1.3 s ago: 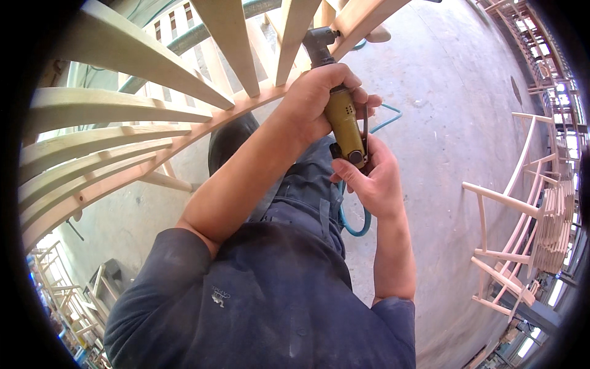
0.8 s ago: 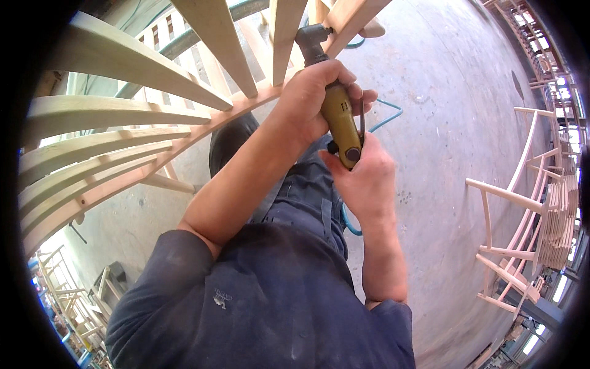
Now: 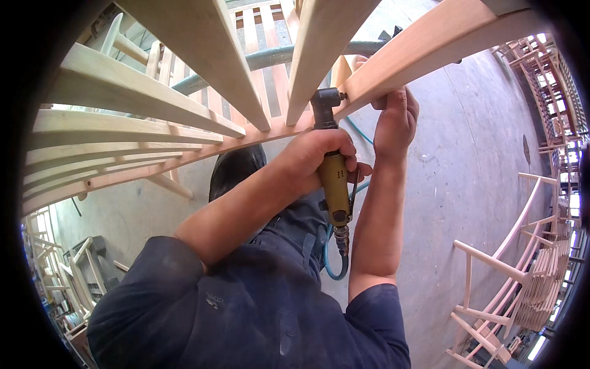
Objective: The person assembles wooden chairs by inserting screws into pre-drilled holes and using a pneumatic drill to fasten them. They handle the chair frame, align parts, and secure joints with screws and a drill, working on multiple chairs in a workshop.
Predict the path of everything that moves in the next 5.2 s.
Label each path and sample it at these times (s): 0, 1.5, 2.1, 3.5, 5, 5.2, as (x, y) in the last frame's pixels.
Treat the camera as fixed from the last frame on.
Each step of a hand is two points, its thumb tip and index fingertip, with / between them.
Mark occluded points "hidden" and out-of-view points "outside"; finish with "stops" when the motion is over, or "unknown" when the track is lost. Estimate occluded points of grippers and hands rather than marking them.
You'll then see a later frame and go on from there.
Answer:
yellow and black pneumatic angle drill: (331, 159) (333, 160) (331, 157) (336, 158) (321, 202) (315, 214)
left hand: (349, 146)/(348, 152) (350, 146)/(350, 153) (349, 147)/(349, 154) (356, 140)/(357, 146) (325, 162)/(324, 173) (322, 168)/(320, 187)
right hand: (398, 78)/(373, 88) (396, 77)/(376, 93) (394, 79)/(375, 90) (399, 77)/(377, 83) (316, 233)/(344, 226) (300, 241)/(329, 242)

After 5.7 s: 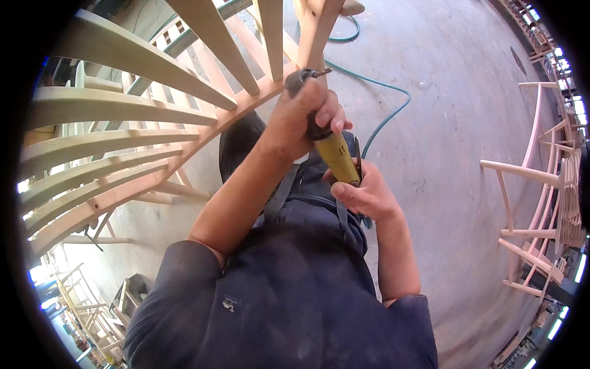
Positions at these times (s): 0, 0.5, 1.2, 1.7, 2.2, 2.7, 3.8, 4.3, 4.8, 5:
yellow and black pneumatic angle drill: (325, 135) (333, 135) (351, 133) (326, 154) (323, 154) (327, 152) (340, 148) (342, 141) stops
left hand: (309, 72)/(315, 107) (285, 59)/(325, 101) (334, 109)/(357, 100) (347, 128)/(334, 143) (338, 118)/(335, 132) (340, 114)/(330, 134) (318, 130)/(357, 118) (327, 120)/(345, 110) (331, 128)/(360, 114) (340, 123)/(354, 119)
right hand: (330, 187)/(336, 180) (339, 180)/(333, 190) (342, 182)/(348, 185) (320, 207)/(321, 200) (321, 192)/(333, 189) (324, 201)/(328, 199) (335, 209)/(333, 205) (334, 194)/(341, 194) (336, 199)/(343, 195) (339, 194)/(347, 192)

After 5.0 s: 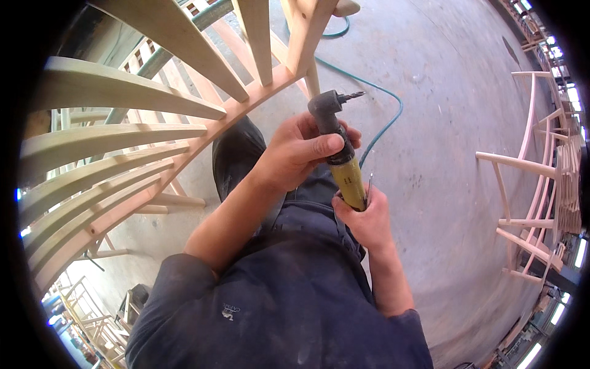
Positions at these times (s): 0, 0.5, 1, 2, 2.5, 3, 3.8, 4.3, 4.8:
yellow and black pneumatic angle drill: (340, 155) (344, 158) (342, 162) (343, 159) (325, 168) (326, 157) (319, 116) (331, 78) (315, 76)
left hand: (336, 138)/(350, 129) (332, 131)/(352, 129) (328, 135)/(357, 126) (328, 135)/(351, 127) (324, 147)/(321, 159) (339, 122)/(328, 138) (327, 83)/(328, 98) (348, 51)/(340, 57) (339, 60)/(342, 63)
right hand: (336, 203)/(344, 201) (339, 205)/(347, 206) (338, 215)/(342, 212) (336, 205)/(343, 202) (329, 225)/(329, 222) (323, 204)/(331, 203) (333, 175)/(344, 164) (346, 136)/(356, 135) (324, 126)/(333, 141)

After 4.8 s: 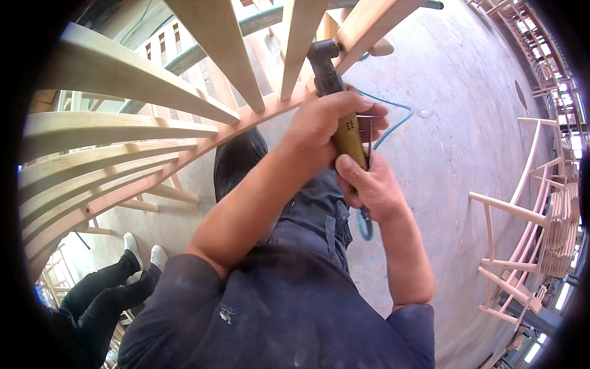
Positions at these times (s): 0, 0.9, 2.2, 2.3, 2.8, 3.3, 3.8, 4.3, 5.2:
yellow and black pneumatic angle drill: (339, 109) (332, 126) (345, 116) (345, 115) (342, 118) (344, 115) (345, 116) (336, 134) (352, 251)
left hand: (365, 99)/(366, 101) (360, 113)/(357, 104) (361, 112)/(358, 103) (359, 113)/(357, 104) (361, 116)/(356, 105) (360, 114)/(358, 104) (362, 116)/(357, 105) (359, 139)/(349, 131) (92, 267)/(96, 260)
right hand: (338, 158)/(342, 171) (402, 3)/(347, 18) (391, 11)/(349, 17) (391, 8)/(347, 16) (389, 10)/(345, 19) (389, 8)/(346, 20) (389, 9)/(347, 16) (431, 118)/(398, 84) (357, 235)/(362, 238)

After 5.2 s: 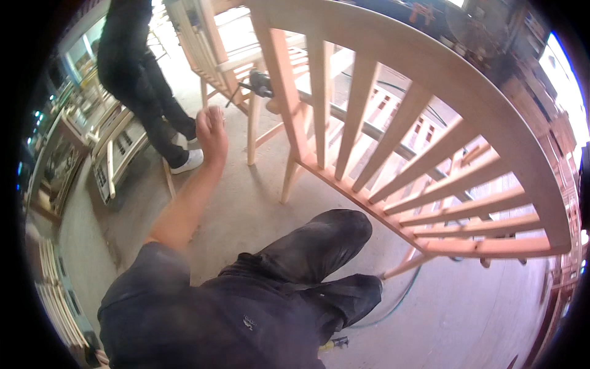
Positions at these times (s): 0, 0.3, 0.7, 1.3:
left hand: (215, 108)/(220, 113) (232, 74)/(234, 83) (219, 81)/(217, 86) (216, 78)/(222, 76)
right hand: (323, 342)/(322, 348) (481, 329)/(484, 322) (570, 206)/(563, 190) (552, 221)/(557, 213)

